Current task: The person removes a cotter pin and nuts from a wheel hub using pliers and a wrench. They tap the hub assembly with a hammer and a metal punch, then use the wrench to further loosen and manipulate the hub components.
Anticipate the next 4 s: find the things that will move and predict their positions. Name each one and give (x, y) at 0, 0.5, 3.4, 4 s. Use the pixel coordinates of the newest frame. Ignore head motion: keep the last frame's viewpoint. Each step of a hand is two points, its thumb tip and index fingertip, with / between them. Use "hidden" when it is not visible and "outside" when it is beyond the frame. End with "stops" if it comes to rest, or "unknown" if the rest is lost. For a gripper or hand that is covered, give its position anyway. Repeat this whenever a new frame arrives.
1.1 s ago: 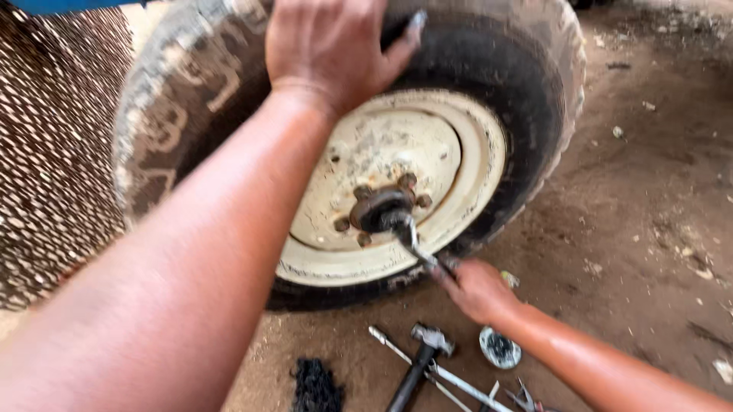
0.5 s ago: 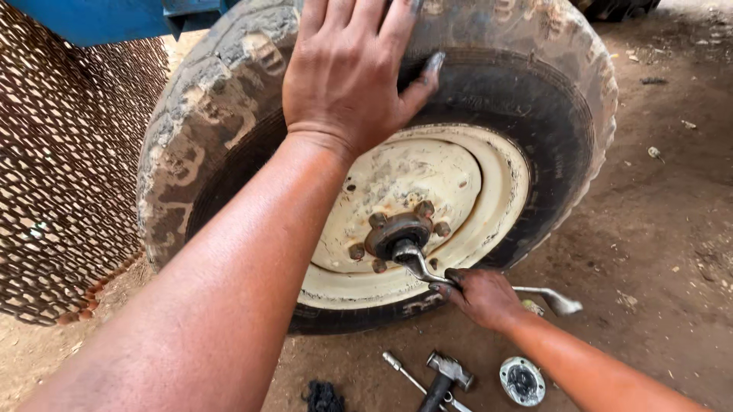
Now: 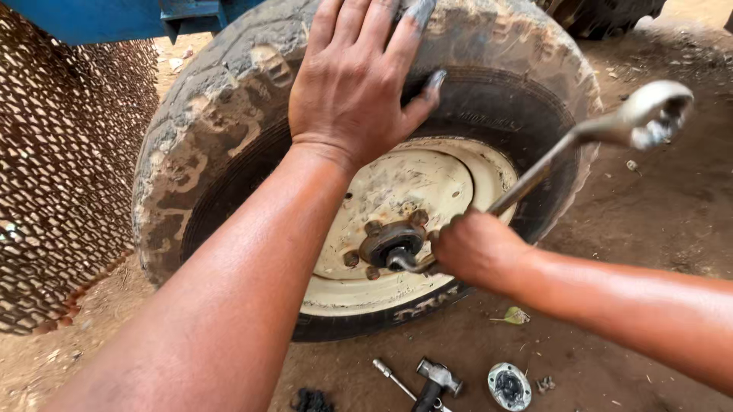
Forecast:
large offset ring wrench: (515, 195) (466, 307) (481, 223) (476, 216)
left hand: (430, 79)/outside (428, 81)/(407, 6) (416, 220)/(396, 202) (391, 253)/(391, 261)
right hand: (456, 260)/(465, 256) (438, 299)/(449, 301) (438, 253)/(456, 242) (445, 254)/(465, 231)

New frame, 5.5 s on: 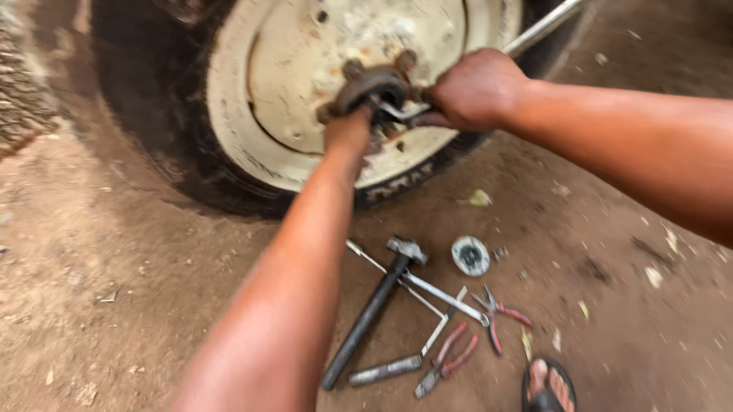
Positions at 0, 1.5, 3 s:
large offset ring wrench: (483, 69) (461, 145) (476, 116)
greasy hub nut: (384, 112) (371, 124) (358, 131)
left hand: (372, 104)/(371, 122) (362, 113)/(353, 125) (340, 120)/(371, 127)
right hand: (425, 128)/(451, 110) (400, 147)/(408, 141) (450, 109)/(454, 116)

